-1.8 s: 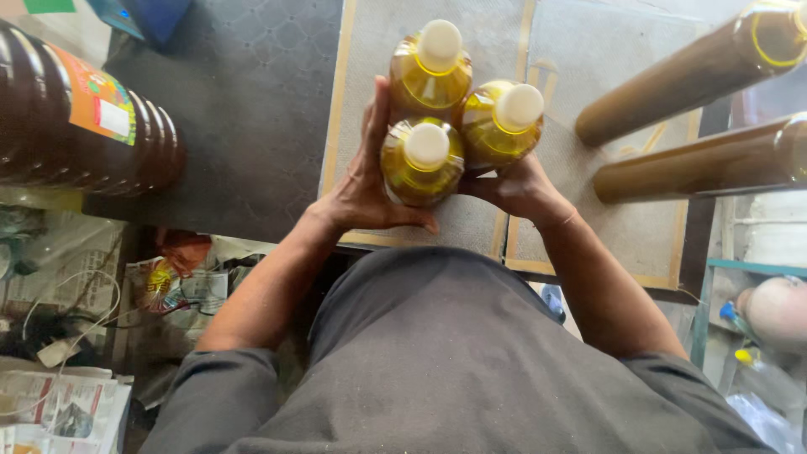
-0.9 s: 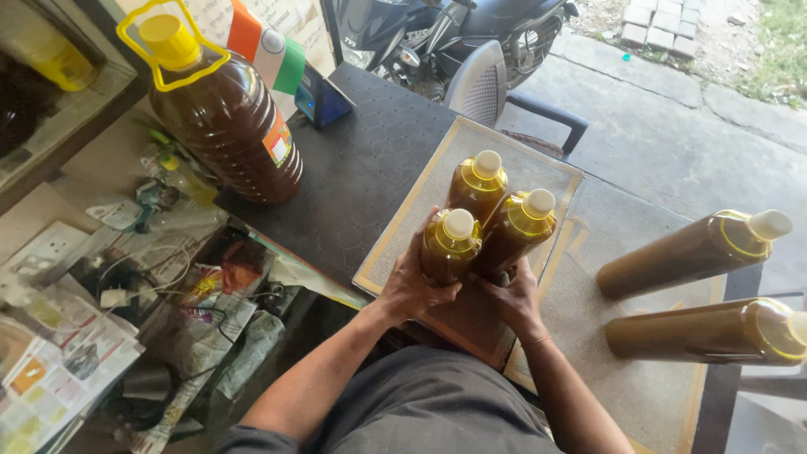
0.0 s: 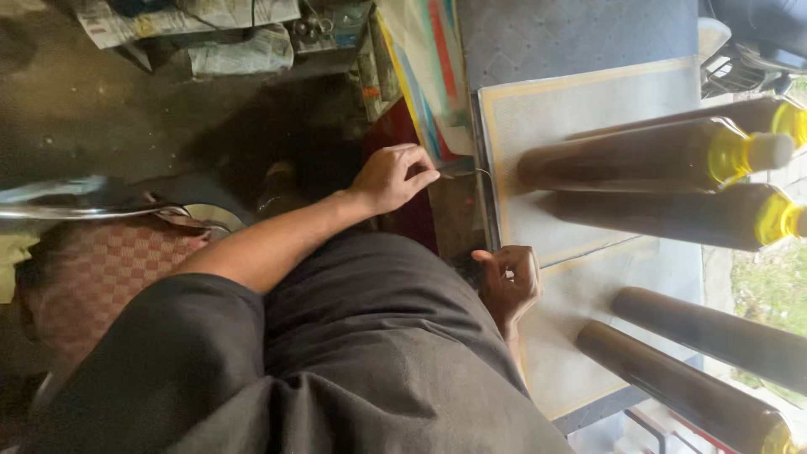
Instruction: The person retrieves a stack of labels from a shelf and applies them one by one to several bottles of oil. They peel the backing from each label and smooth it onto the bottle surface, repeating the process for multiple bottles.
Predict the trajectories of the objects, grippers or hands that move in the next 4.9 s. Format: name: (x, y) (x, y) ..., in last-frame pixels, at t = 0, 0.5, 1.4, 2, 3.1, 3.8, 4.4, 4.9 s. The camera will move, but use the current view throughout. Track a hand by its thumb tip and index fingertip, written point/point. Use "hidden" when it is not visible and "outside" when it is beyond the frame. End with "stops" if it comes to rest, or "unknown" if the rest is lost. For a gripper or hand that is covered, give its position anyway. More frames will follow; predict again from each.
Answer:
thick stack of orange labels: hidden hidden (371, 113) (371, 113) (370, 105) (371, 113) (403, 125) (305, 177)
left hand: (437, 176)/(427, 169) (341, 214)/(338, 205) (394, 88)/(389, 73) (376, 93)/(372, 91) (391, 98)/(382, 83) (385, 90)/(377, 76) (394, 119)/(396, 110) (305, 175)/(309, 170)
right hand: (487, 245)/(498, 259) (478, 103)/(506, 48) (428, 58)/(442, 20) (445, 105)/(455, 91) (414, 70)/(437, 34) (415, 80)/(438, 41) (441, 90)/(462, 53) (464, 101)/(481, 67)

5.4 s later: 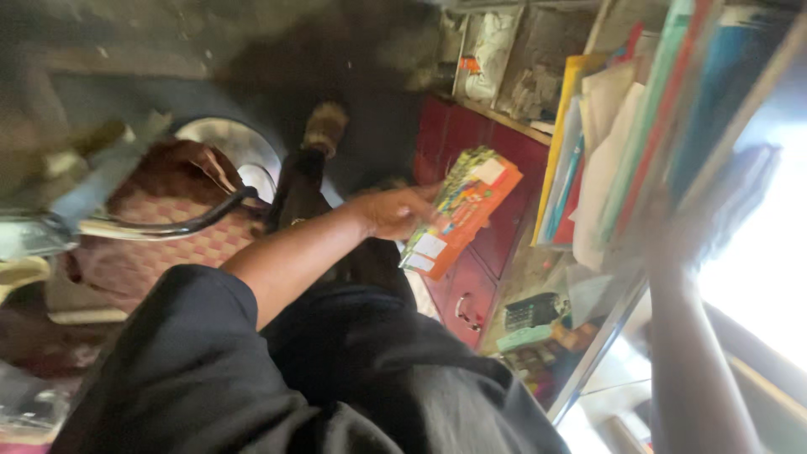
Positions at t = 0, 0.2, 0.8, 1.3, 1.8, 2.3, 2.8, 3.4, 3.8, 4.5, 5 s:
thick stack of orange labels: (462, 212) (510, 226) (612, 345) (674, 428) (696, 429) (697, 377) (716, 413) (693, 389) (701, 421) (679, 387) outside
left hand: (439, 218)/(476, 196) (523, 202)/(540, 238) (662, 446)/(669, 365) outside/(722, 400) outside/(733, 434) outside/(750, 409) outside/(758, 445) outside/(746, 416) outside outside/(729, 408) outside
right hand: (668, 201)/(750, 161) (714, 187)/outside (779, 428)/(736, 299) outside outside outside/(742, 420) outside outside/(755, 453) outside outside (754, 420)/(793, 423)

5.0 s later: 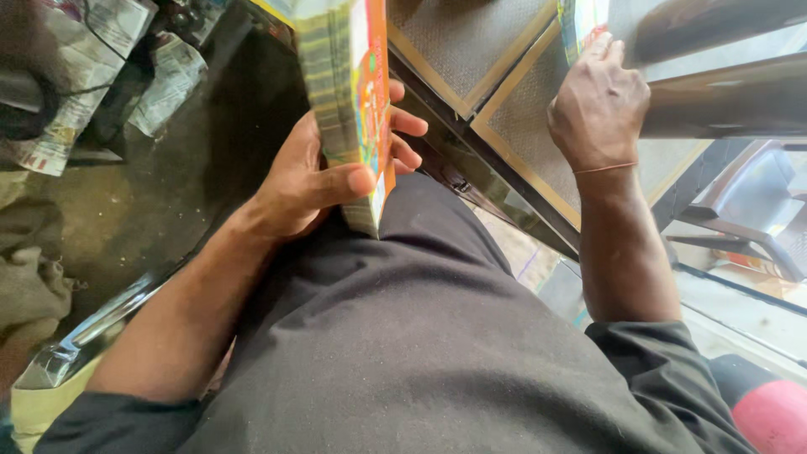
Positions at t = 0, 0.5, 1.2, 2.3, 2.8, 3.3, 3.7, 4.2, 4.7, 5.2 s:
thick stack of orange labels: (351, 107) (303, 115) (280, 114) hidden hidden hidden hidden hidden hidden hidden
thin stack of orange labels: (583, 28) (605, 109) (605, 109) (605, 109) (605, 109) hidden hidden hidden hidden hidden
red wooden drawer: (472, 194) (472, 194) (472, 194) (472, 194) (472, 194) (472, 194) (472, 194) (473, 192) (469, 227) (484, 240)
left hand: (363, 182)/(389, 76) (288, 125)/(357, 140) (274, 146)/(265, 132) (281, 24)/(285, 25) (249, 160)/(259, 166) (280, 166)/(276, 168) (306, 202)/(306, 183) (300, 198)/(292, 179) (305, 180)/(306, 165) (286, 181)/(290, 169)
right hand: (583, 82)/(606, 51) (435, 121)/(423, 29) (368, 26)/outside (366, 6)/outside (364, 66)/(370, 16) (399, 244)/(403, 239) (465, 233)/(471, 214) (443, 227)/(451, 212) (423, 261)/(430, 247) (459, 228)/(462, 219)

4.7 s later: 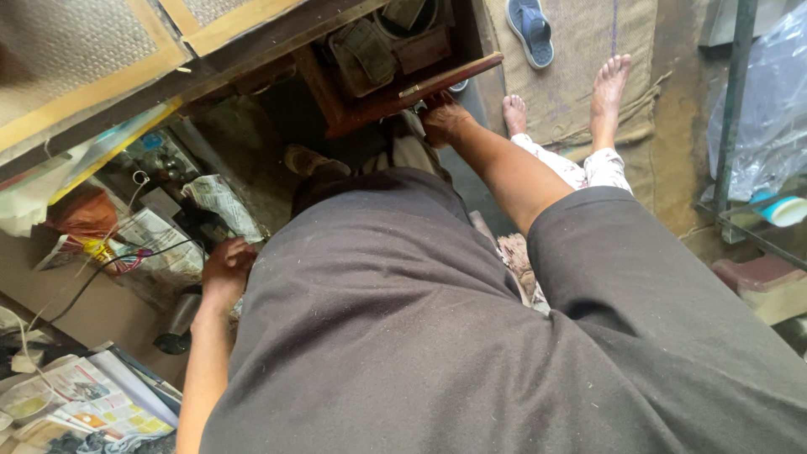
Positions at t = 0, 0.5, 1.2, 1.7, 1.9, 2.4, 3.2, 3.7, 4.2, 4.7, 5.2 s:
small clear plastic bag: hidden hidden hidden hidden (418, 31) (365, 119) (363, 110) (361, 123) (369, 113) (366, 124) (369, 128)
left hand: (251, 250)/(243, 235) (248, 264)/(245, 248) (251, 266)/(242, 255) (239, 256)/(232, 245) (247, 241)/(239, 229) (349, 118)/(377, 123) (335, 126)/(330, 116) (345, 139)/(338, 90) (341, 123)/(334, 105) (335, 118)/(345, 113) (339, 138)/(352, 124)
right hand: (427, 136)/(420, 110) (417, 54)/(410, 38) (415, 45)/(412, 35) (413, 27)/(411, 18) (426, 17)/(428, 11) (387, 116)/(374, 105) (393, 123)/(373, 116) (374, 138)/(369, 135) (362, 129)/(373, 123) (363, 138)/(366, 131) (368, 130)/(374, 130)

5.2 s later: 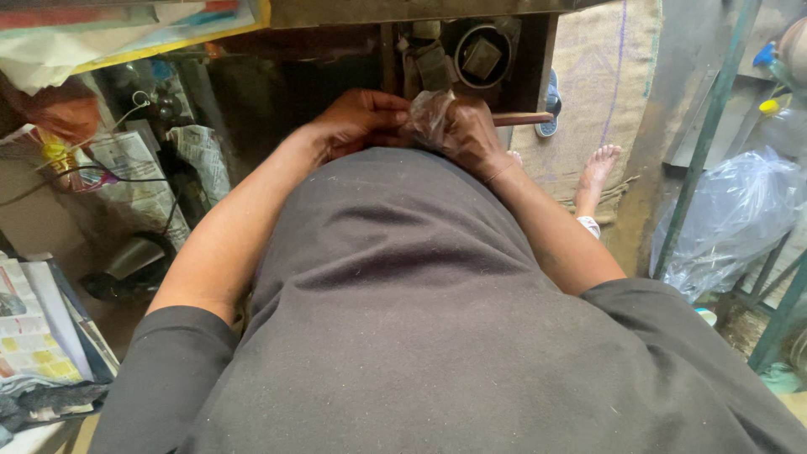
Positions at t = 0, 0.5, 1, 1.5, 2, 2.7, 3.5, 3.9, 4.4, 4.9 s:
small clear plastic bag: (429, 117) (412, 111) (421, 100) (427, 95) (427, 97) (433, 97) (428, 97) (439, 96) (427, 123) (425, 111)
left hand: (405, 116)/(414, 109) (386, 95)/(393, 88) (391, 96)/(399, 86) (388, 88)/(397, 81) (405, 93)/(413, 79) (406, 87)/(417, 74) (407, 96)/(410, 72) (413, 128)/(417, 45) (396, 115)/(416, 109) (412, 103)/(417, 90)
right hand: (424, 120)/(427, 121) (417, 127)/(419, 129) (430, 113)/(432, 105) (442, 99)/(437, 89) (442, 98)/(441, 95) (442, 100)/(440, 96) (452, 93)/(449, 88) (459, 85)/(451, 80) (461, 86)/(456, 79) (438, 99)/(440, 81)

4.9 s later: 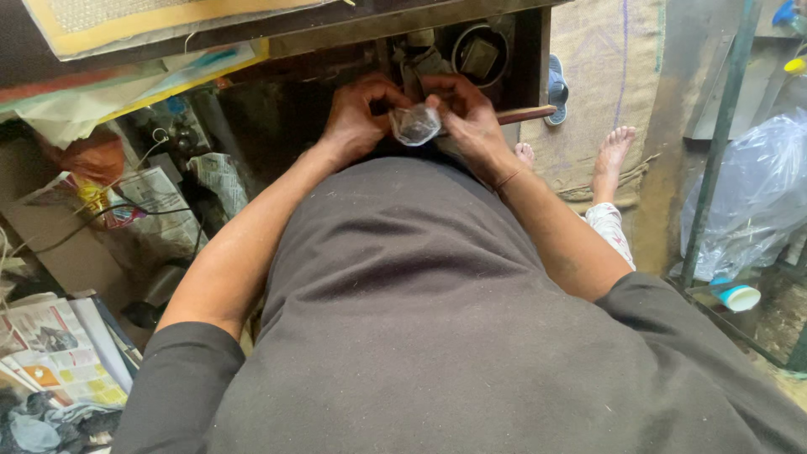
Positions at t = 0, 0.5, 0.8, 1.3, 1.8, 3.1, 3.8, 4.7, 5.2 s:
thin stack of orange labels: hidden hidden outside outside outside outside outside (257, 55) (251, 91)
red wooden drawer: (472, 68) (472, 68) (472, 68) (472, 68) (474, 76) (319, 80) (319, 80) hidden hidden
small clear plastic bag: (415, 122) (438, 66) hidden hidden hidden hidden hidden hidden hidden
left hand: (402, 116)/(406, 102) (369, 131)/(364, 122) (320, 180)/(312, 174) (309, 172)/(303, 161) (307, 176)/(305, 167) (228, 102)/(237, 93) (238, 85)/(252, 72) outside (128, 29)/outside
right hand: (425, 110)/(428, 92) (446, 79)/(436, 60) (432, 44)/(427, 33) (503, 106)/(517, 97) (483, 93)/(479, 97) outside outside (330, 183)/(345, 115) (285, 209)/(292, 154)

